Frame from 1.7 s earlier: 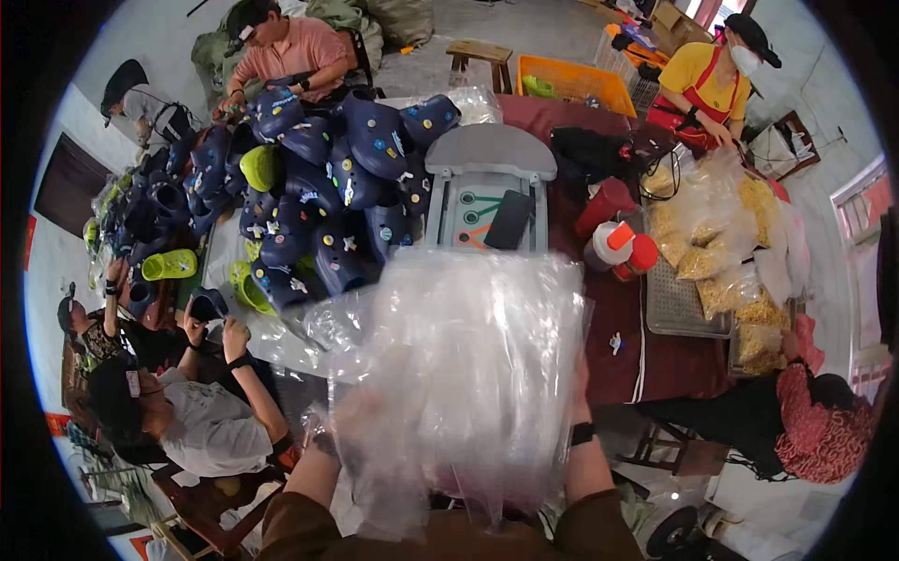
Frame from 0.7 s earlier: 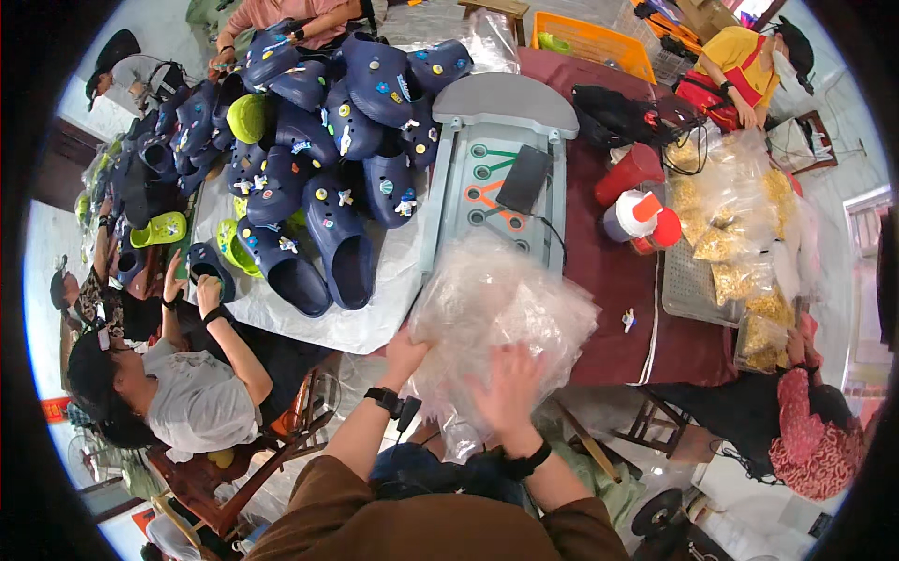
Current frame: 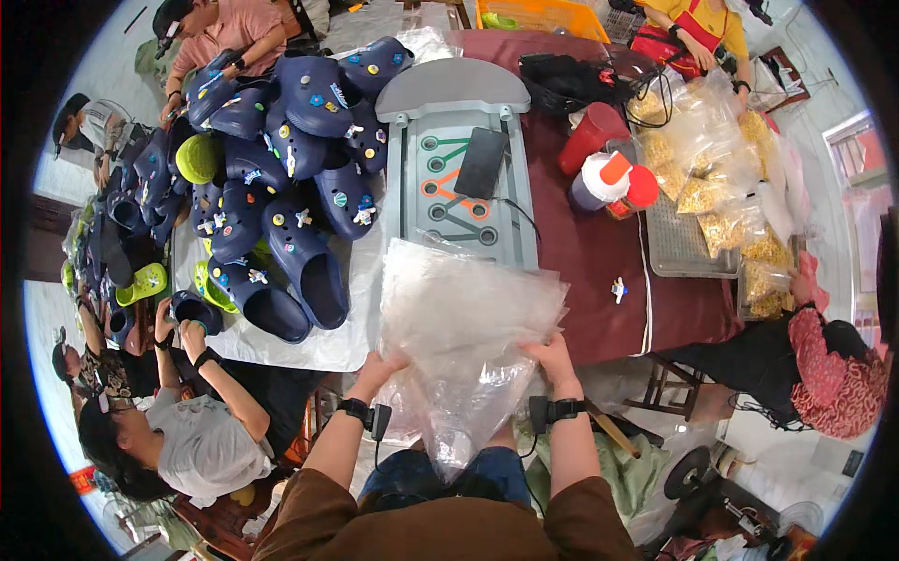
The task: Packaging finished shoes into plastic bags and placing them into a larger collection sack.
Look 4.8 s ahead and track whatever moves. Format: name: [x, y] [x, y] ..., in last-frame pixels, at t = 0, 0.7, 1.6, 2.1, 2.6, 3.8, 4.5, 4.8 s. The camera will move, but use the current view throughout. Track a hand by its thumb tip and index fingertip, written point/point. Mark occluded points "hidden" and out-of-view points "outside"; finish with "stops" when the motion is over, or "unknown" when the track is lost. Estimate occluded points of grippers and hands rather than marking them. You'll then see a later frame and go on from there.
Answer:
stack of clear plastic bags: [468, 337] [483, 332] [511, 321] [514, 323] [517, 323] [515, 365] [488, 312] [494, 310]
grey plastic folding board: [457, 168] [457, 168] [457, 168] [457, 168] [457, 168] [463, 166] [463, 154] [458, 149]
left hand: [407, 362]/[401, 352] [423, 356]/[417, 344] [488, 375]/[512, 355] [513, 378]/[536, 366] [509, 382]/[541, 360] [433, 244]/[445, 260] [434, 232]/[444, 246] [427, 231]/[442, 247]
right hand: [520, 344]/[527, 323] [538, 327]/[541, 314] [569, 315]/[574, 295] [570, 309]/[573, 290] [565, 314]/[579, 297] [572, 359]/[586, 345] [546, 267]/[561, 263] [551, 276]/[568, 275]

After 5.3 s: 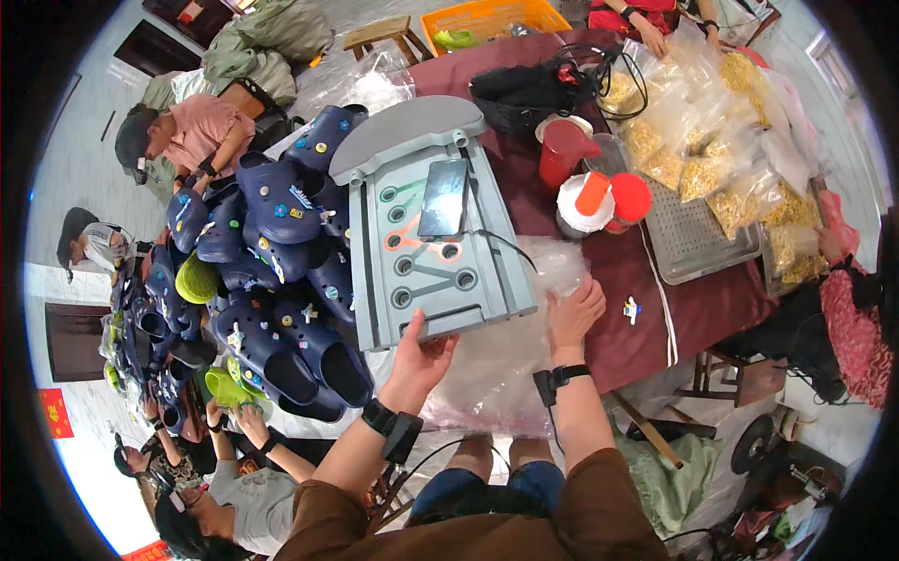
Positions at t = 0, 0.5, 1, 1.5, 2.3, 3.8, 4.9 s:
stack of clear plastic bags: [503, 348] [513, 348] [511, 342] [509, 346] [525, 337] [511, 337] [545, 391]
grey plastic folding board: [427, 222] [434, 225] [437, 220] [438, 220] [440, 224] [442, 226] [444, 253]
left hand: [417, 308]/[437, 318] [416, 310]/[437, 321] [412, 307]/[432, 323] [412, 307]/[429, 321] [432, 319]/[451, 326] [433, 318]/[450, 322] [430, 302]/[446, 309]
right hand: [558, 290]/[585, 275] [531, 334]/[539, 316] [536, 332]/[535, 304] [518, 331]/[515, 285] [560, 323]/[588, 284] [532, 386]/[533, 358] [590, 472]/[605, 466]

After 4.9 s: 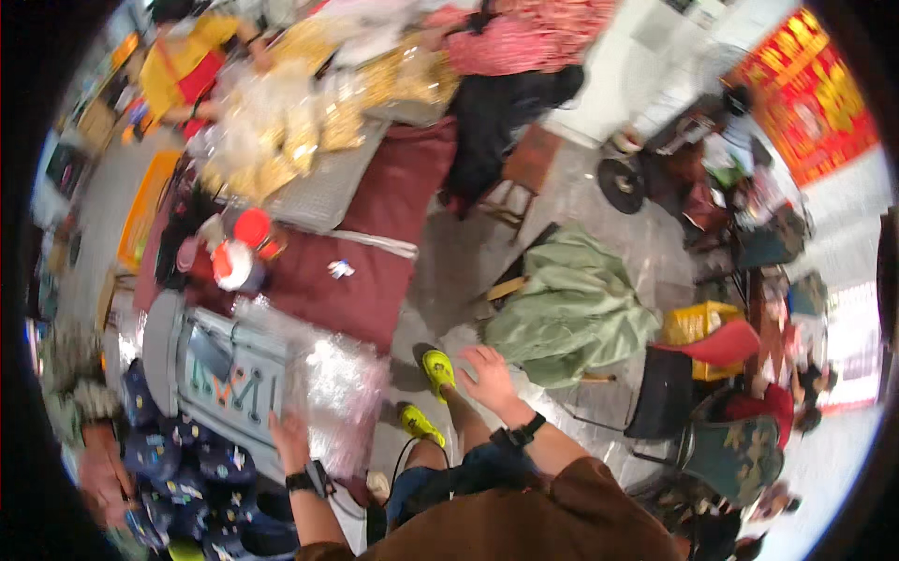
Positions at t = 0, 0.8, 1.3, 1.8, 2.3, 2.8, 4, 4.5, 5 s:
red-backed chair with black seat: [688, 372] [688, 372] [688, 372] [690, 370] [696, 364] [703, 372] stops
green woven sack: hidden hidden hidden hidden hidden hidden [723, 295] [717, 288] [740, 290]
left hand: [270, 412]/[285, 405] [535, 424]/[519, 399] [591, 398]/[580, 376] [674, 362]/[667, 342] [723, 338]/[723, 319] [734, 320]/[734, 320] [713, 194]/[708, 192] [715, 208]/[712, 207] [738, 244]/[734, 242]
right hand: [459, 372]/[460, 356] [591, 429]/[591, 422] [681, 392]/[685, 384] [732, 334]/[735, 332] [734, 325]/[734, 327] [748, 337]/[749, 342] [723, 293]/[722, 301] [715, 286]/[711, 287] [739, 300]/[735, 299]

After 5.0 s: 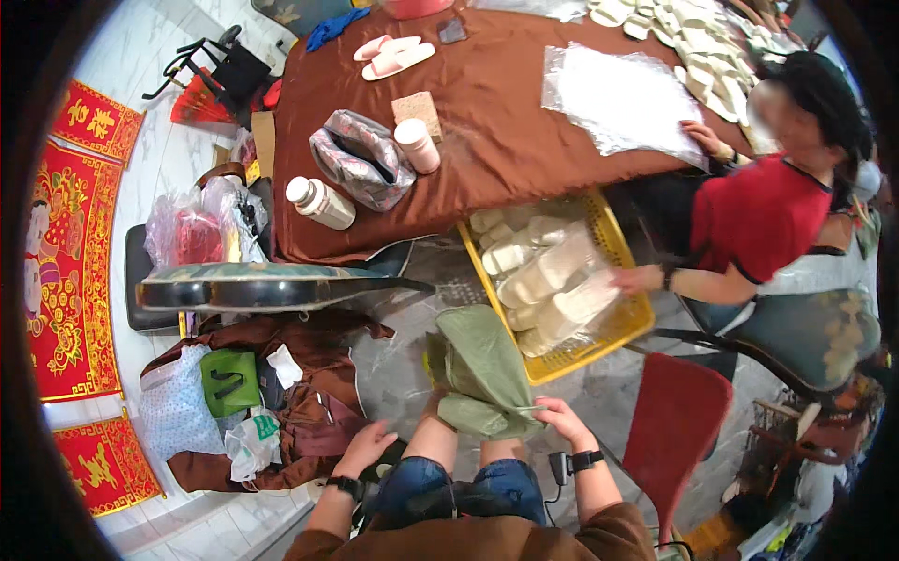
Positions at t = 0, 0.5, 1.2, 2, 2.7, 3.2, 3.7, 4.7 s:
green woven sack: [482, 372] [568, 470] outside outside [766, 550] hidden [761, 542] outside
left hand: [396, 437]/[386, 420] [551, 468]/[552, 445] outside unknown
right hand: [536, 415]/[532, 415] [595, 528]/[596, 520] outside outside outside/[682, 548] [712, 556]/[717, 539] outside outside

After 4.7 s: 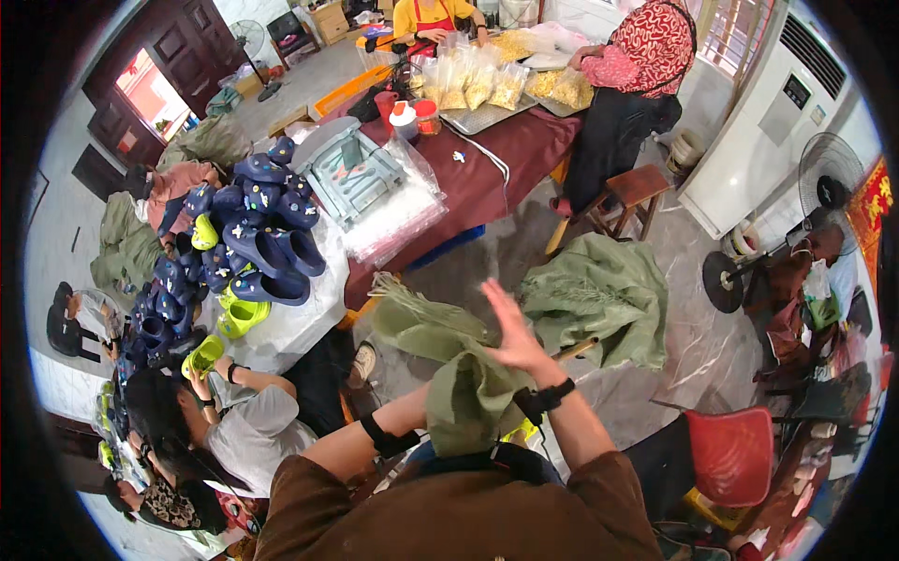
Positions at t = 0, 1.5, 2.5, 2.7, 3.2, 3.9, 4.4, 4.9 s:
green woven sack: [452, 358] [475, 327] [496, 359] [512, 342] [547, 310] [518, 297] [539, 321] [563, 349]
green woven sack: [597, 297] [597, 297] [597, 297] [597, 297] [597, 297] [615, 291] [584, 244] [528, 273]
left hand: [470, 389]/[479, 371] [484, 299]/[484, 281] [427, 276]/[435, 279] [465, 230]/[466, 229] [524, 232]/[531, 224] [461, 261]/[468, 265] [505, 289]/[506, 250] [470, 340]/[489, 341]
right hand: [480, 337]/[491, 292] [513, 374]/[538, 353] [564, 418]/[561, 402] [569, 402]/[568, 387] [568, 398]/[578, 405] [606, 320]/[604, 325] [520, 300]/[514, 289] [517, 328]/[514, 313]

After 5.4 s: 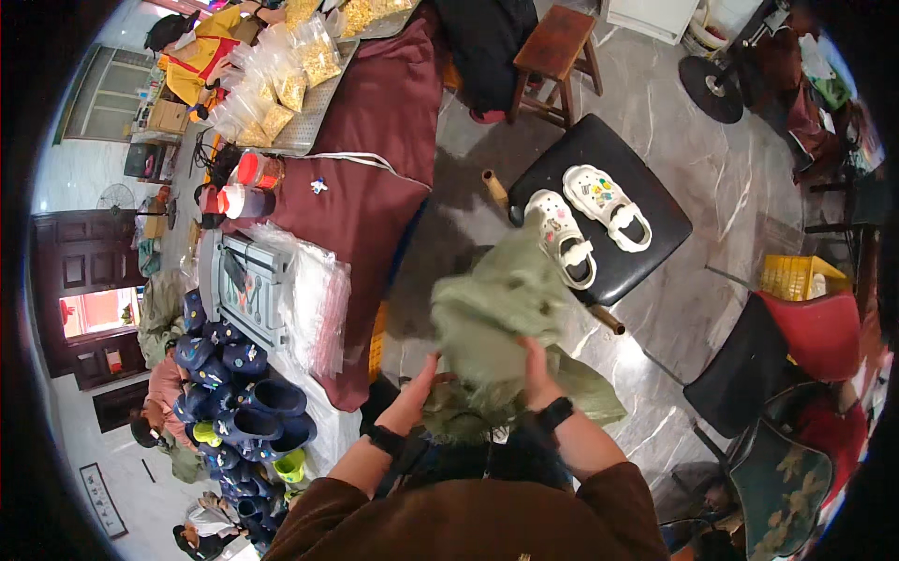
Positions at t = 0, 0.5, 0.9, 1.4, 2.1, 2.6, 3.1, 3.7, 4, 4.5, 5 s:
green woven sack: [579, 390] [570, 363] [476, 363] [471, 284] [500, 336] [510, 310] [540, 300] [514, 296] [529, 284] [532, 276] [538, 260]
green woven sack: [494, 323] [448, 326] [482, 269] [467, 244] [445, 238] hidden hidden hidden hidden hidden hidden
left hand: [433, 356]/[447, 361] [419, 368]/[436, 367] [416, 389]/[414, 377] [402, 393]/[402, 377] [402, 335]/[416, 320] [501, 214]/[490, 205] [492, 230]/[479, 208] [422, 216]/[433, 212] [465, 172]/[472, 171] [479, 175]/[498, 171] [493, 202]/[499, 185]
right hand: [521, 335]/[503, 337] [469, 366]/[464, 345] [497, 280]/[504, 285] [406, 224]/[413, 222] [534, 370]/[567, 365] [512, 395]/[526, 377] [606, 367]/[632, 350] [599, 377]/[599, 369] [642, 335]/[637, 335] [612, 349]/[611, 348] [614, 275]/[612, 258]

